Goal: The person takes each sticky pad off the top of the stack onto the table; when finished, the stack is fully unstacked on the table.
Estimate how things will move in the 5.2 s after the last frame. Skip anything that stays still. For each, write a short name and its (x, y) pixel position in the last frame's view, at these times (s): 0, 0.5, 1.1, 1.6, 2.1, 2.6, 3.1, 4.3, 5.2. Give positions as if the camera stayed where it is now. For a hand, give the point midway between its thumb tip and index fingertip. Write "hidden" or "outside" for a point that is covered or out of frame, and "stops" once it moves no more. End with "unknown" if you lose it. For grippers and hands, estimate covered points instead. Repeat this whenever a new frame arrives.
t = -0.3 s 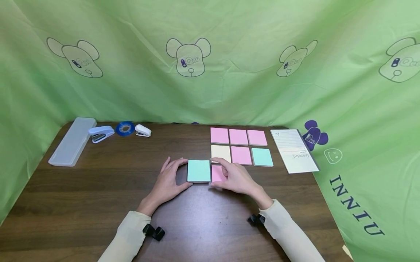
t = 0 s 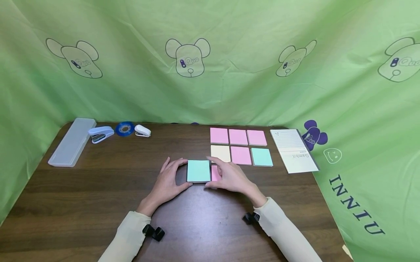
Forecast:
teal sticky note pad: (198, 170) (199, 170) (202, 171) (203, 171) (206, 171) (217, 172) (230, 173) (245, 177) (245, 177)
right hand: (208, 172) (207, 172) (210, 173) (212, 174) (214, 174) (225, 175) (237, 176) (254, 179) (253, 179)

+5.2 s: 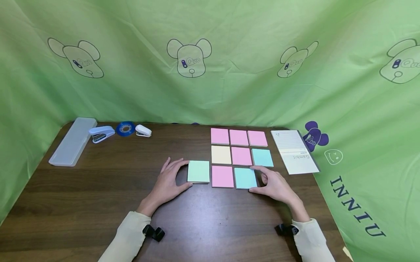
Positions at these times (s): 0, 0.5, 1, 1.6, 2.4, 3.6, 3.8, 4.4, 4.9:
light green sticky note pad: (199, 171) (199, 171) (199, 171) (199, 171) (199, 171) (200, 170) (203, 167) (207, 151) (201, 147)
right hand: (253, 180) (253, 180) (249, 179) (231, 175) (209, 174) (209, 172) (211, 169) (215, 153) (210, 149)

